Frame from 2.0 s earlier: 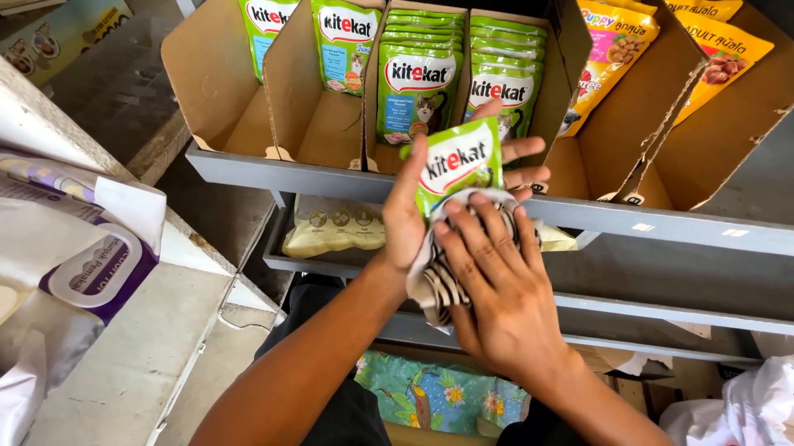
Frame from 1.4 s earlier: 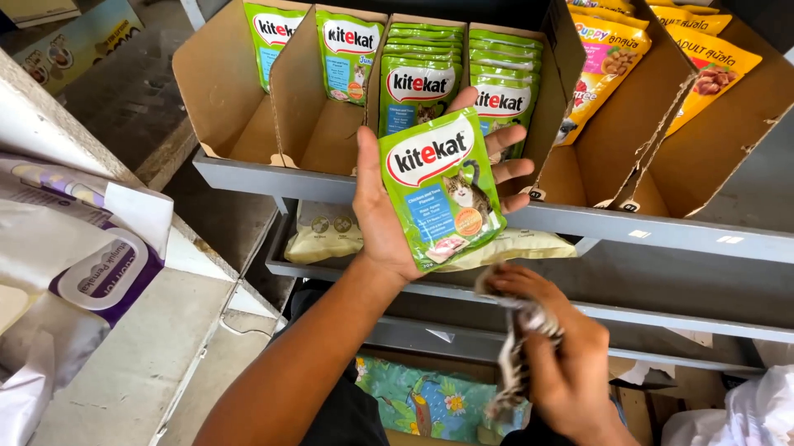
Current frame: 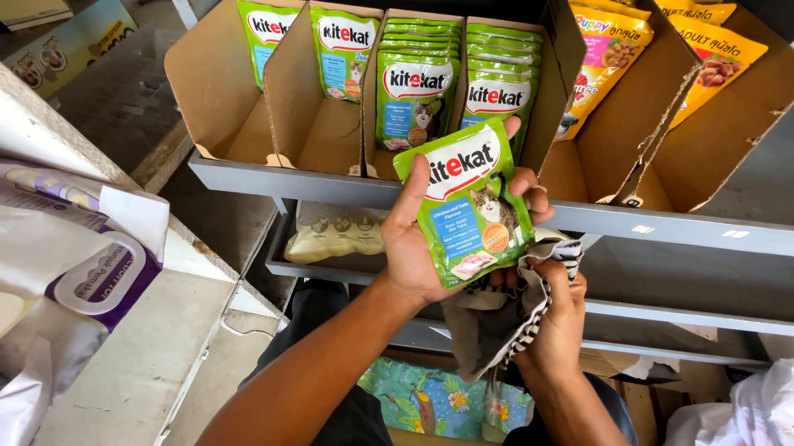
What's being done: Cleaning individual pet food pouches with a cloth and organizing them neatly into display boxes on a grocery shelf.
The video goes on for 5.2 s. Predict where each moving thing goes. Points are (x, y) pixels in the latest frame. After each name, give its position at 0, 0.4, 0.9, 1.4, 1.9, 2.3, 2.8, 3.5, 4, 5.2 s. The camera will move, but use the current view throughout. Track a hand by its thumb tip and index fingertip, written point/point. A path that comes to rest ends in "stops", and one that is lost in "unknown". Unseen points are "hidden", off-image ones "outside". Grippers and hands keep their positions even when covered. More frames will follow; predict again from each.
green Kitekat cat food pouch: (465, 202) (462, 199) (443, 180) (468, 171) (451, 185) (444, 186) (449, 183) (426, 180) (423, 183) (430, 187)
black and white striped cloth: (511, 307) (619, 279) (459, 251) (462, 250) (470, 255) (449, 277) (450, 263) (437, 289) (460, 276) (451, 302)
left hand: (427, 156)/(515, 127) (421, 152)/(487, 122) (397, 142)/(472, 98) (443, 160)/(505, 108) (412, 143)/(489, 92) (416, 149)/(474, 99) (423, 148)/(478, 102) (375, 142)/(442, 90) (366, 143)/(435, 87) (374, 144)/(442, 94)
right hand: (539, 259)/(524, 254) (709, 270)/(647, 225) (417, 304)/(426, 234) (442, 294)/(433, 221) (458, 297)/(464, 218) (436, 312)/(441, 243) (438, 306)/(431, 227) (429, 311)/(436, 254) (453, 301)/(463, 235) (459, 319)/(451, 259)

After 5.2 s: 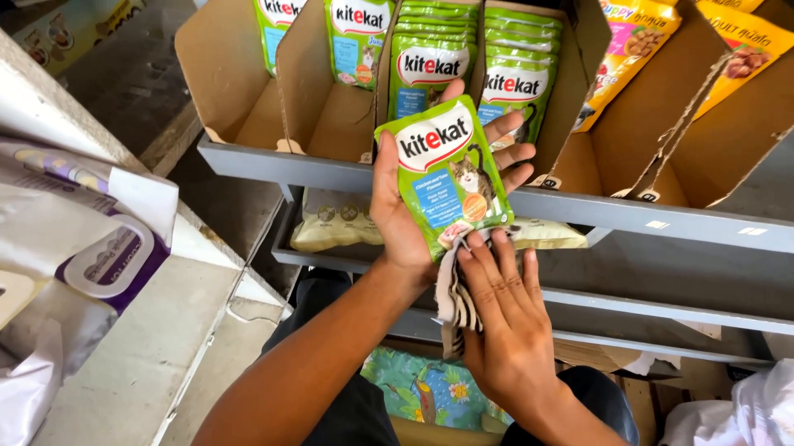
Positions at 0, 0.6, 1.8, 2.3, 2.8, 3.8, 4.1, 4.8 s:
green Kitekat cat food pouch: (444, 177) (449, 182) (556, 162) (480, 172) (492, 163) (527, 193) (515, 191) (504, 162)
black and white striped cloth: (462, 295) (515, 260) (485, 230) (508, 217) (475, 243) (590, 267) (534, 245) (512, 213)
left hand: (388, 131)/(460, 80) (391, 132)/(472, 79) (493, 146)/(578, 154) (474, 179)/(559, 126) (482, 161)/(541, 121) (499, 173)/(532, 143) (449, 160)/(542, 139) (430, 172)/(531, 161)
right hand: (469, 312)/(464, 251) (521, 290)/(524, 219) (433, 282)/(454, 193) (470, 261)/(507, 172) (452, 280)/(474, 203) (632, 249)/(617, 216) (488, 276)/(533, 187) (476, 247)/(515, 161)

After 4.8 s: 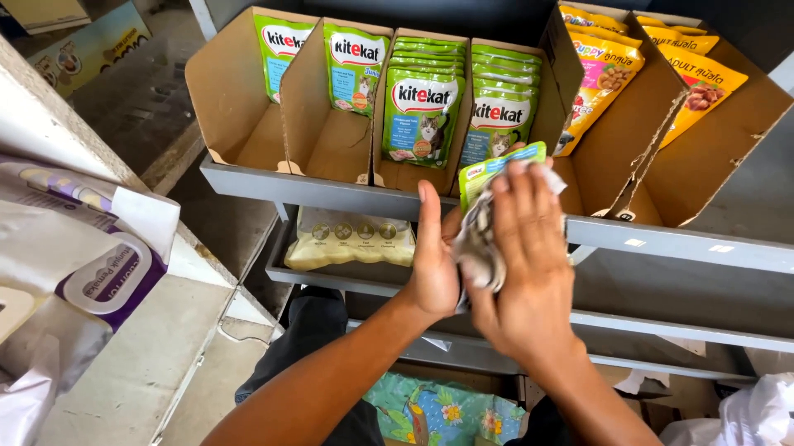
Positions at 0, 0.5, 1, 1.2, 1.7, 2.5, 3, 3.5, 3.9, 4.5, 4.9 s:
green Kitekat cat food pouch: (490, 183) (519, 178) (477, 201) (490, 181) (479, 181) (452, 178) (477, 192) (513, 169) (508, 182) (500, 202) (556, 192)
black and white striped cloth: (499, 229) (501, 245) (514, 226) (488, 253) (504, 229) (484, 269) (564, 245) (494, 246) (497, 235) (509, 257) (545, 281)
left hand: (423, 192)/(515, 183) (430, 179)/(531, 185) (419, 181)/(522, 181) (407, 166)/(521, 160) (452, 190)/(496, 171) (407, 164)/(459, 124) (430, 167)/(498, 134) (433, 182)/(526, 163) (446, 191)/(517, 187) (417, 184)/(509, 146) (457, 196)/(481, 136)
right hand: (466, 261)/(500, 182) (467, 281)/(470, 204) (482, 247)/(512, 168) (451, 289)/(457, 210) (474, 265)/(485, 177) (460, 293)/(482, 237) (557, 258)/(575, 226) (455, 280)/(465, 216) (466, 268)/(484, 196) (455, 271)/(508, 188) (564, 241)/(572, 212)

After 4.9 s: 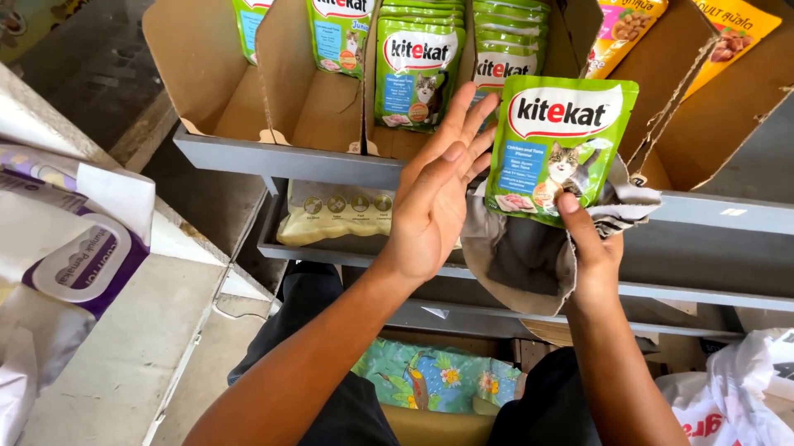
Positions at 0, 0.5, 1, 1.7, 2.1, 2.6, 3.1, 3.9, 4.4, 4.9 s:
green Kitekat cat food pouch: (558, 151) (562, 233) outside outside (440, 78) (436, 89) (435, 76) (416, 73) stops
black and white striped cloth: (546, 248) (561, 305) (544, 245) (465, 196) (478, 199) (471, 199) (471, 194) (456, 189) (454, 187) (455, 179)
left hand: (453, 157)/(479, 88) (553, 240)/(583, 182) outside outside (426, 48)/(439, 36) (418, 57)/(439, 31) (436, 29)/outside outside outside outside
right hand: (568, 205)/(577, 172) (562, 277)/(564, 245) (522, 243)/(525, 204) (468, 231)/(467, 143) (476, 231)/(483, 147) (471, 232)/(479, 146) (473, 224)/(479, 141) (475, 194)/(457, 155) (456, 183)/(450, 161) (453, 173)/(450, 154)

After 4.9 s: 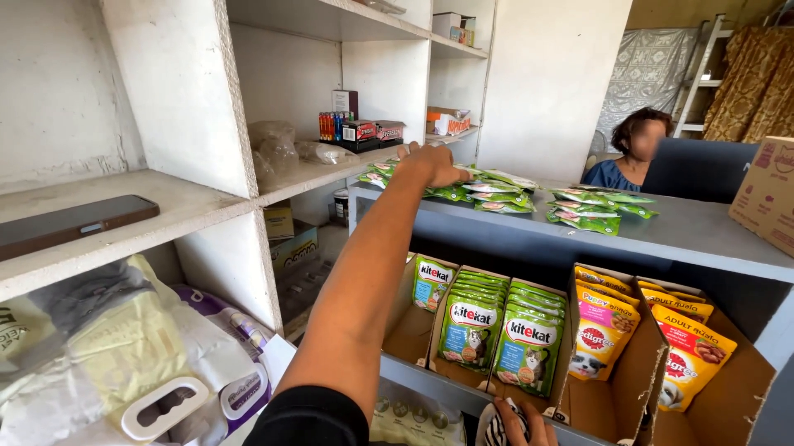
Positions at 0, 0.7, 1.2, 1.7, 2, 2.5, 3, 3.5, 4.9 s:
black and white striped cloth: (499, 427) outside outside outside outside (498, 411) (505, 426) (514, 418) (518, 424)
green Kitekat Junior pouch: (434, 171) (626, 321) outside (515, 410) (504, 413) (506, 396) (508, 380) outside outside
left hand: (469, 178)/(444, 176) (626, 376)/(602, 286) outside/(661, 431) (513, 415)/(543, 381) (464, 370)/(532, 382) (461, 375)/(521, 376) (493, 404)/(530, 381) (497, 408)/(534, 390) (506, 426)/(532, 383)
right hand: (498, 421)/(496, 402) outside/(608, 444) outside outside outside/(643, 404) outside/(490, 381) outside/(482, 404) (490, 440)/(501, 389) outside/(508, 394)

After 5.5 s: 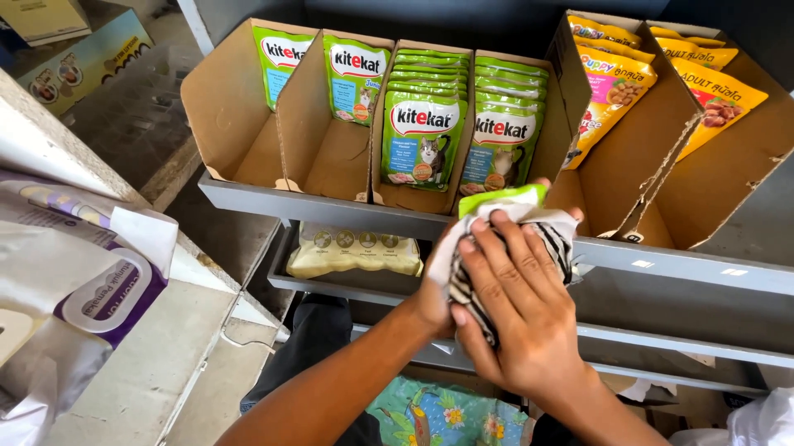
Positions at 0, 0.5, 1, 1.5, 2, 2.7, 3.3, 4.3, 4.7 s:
black and white striped cloth: (496, 266) (493, 254) (516, 233) (496, 261) (477, 278) (485, 284) (488, 259) (488, 276) (482, 277)
green Kitekat Junior pouch: (499, 204) (499, 197) (461, 239) (496, 207) (489, 213) (474, 223) (483, 207) (473, 229) (473, 228)
left hand: (496, 210)/(543, 182) (475, 206)/(542, 197) (449, 214)/(496, 200) (454, 217)/(497, 220) (470, 218)/(547, 214) (412, 189)/(517, 176) (439, 200)/(494, 201) (420, 189)/(523, 185) (419, 190)/(522, 182)
right hand: (454, 307)/(462, 244) (457, 294)/(464, 229) (483, 259)/(498, 200) (460, 299)/(469, 241) (441, 321)/(439, 263) (464, 311)/(472, 258) (457, 285)/(463, 230) (473, 301)/(481, 247) (465, 302)/(474, 248)

